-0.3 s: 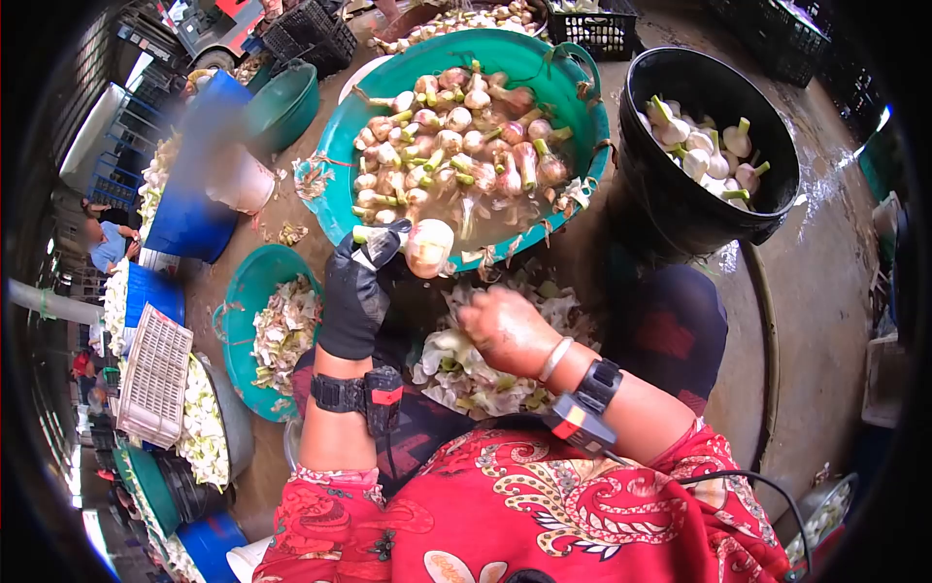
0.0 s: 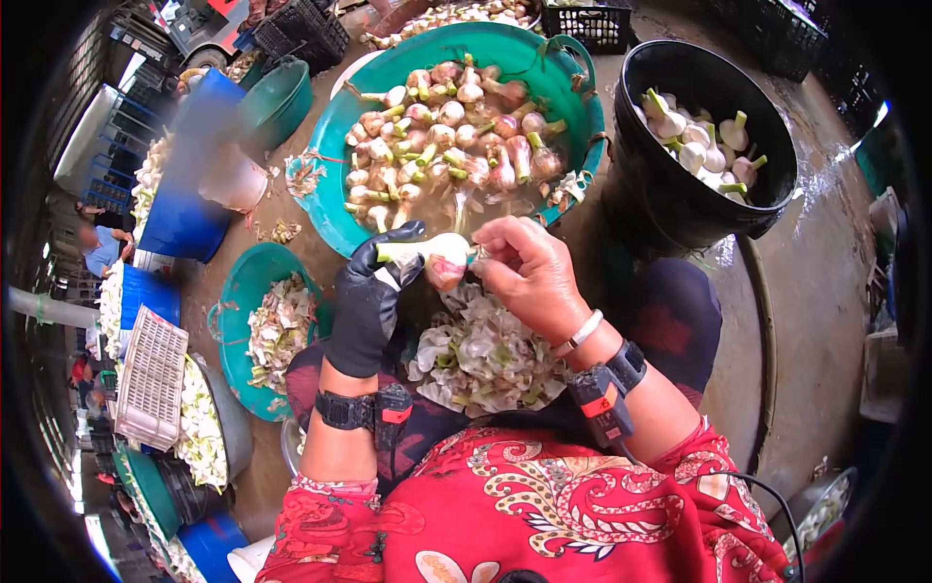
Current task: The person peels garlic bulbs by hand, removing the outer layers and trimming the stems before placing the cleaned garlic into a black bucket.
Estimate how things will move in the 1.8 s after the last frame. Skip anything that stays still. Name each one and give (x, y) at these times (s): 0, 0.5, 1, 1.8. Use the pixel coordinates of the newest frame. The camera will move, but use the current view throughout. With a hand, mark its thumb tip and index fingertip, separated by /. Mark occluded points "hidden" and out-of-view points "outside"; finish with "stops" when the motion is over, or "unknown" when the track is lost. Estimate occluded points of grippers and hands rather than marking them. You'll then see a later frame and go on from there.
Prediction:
garlic bulb with green stem: (444, 258) (455, 256) (442, 251) (474, 254)
left hand: (405, 253)/(408, 227) (425, 253)/(430, 231) (406, 244)/(410, 228) (433, 256)/(443, 230)
right hand: (480, 263)/(486, 249) (474, 269)/(486, 255) (473, 325)/(476, 318) (454, 287)/(472, 225)

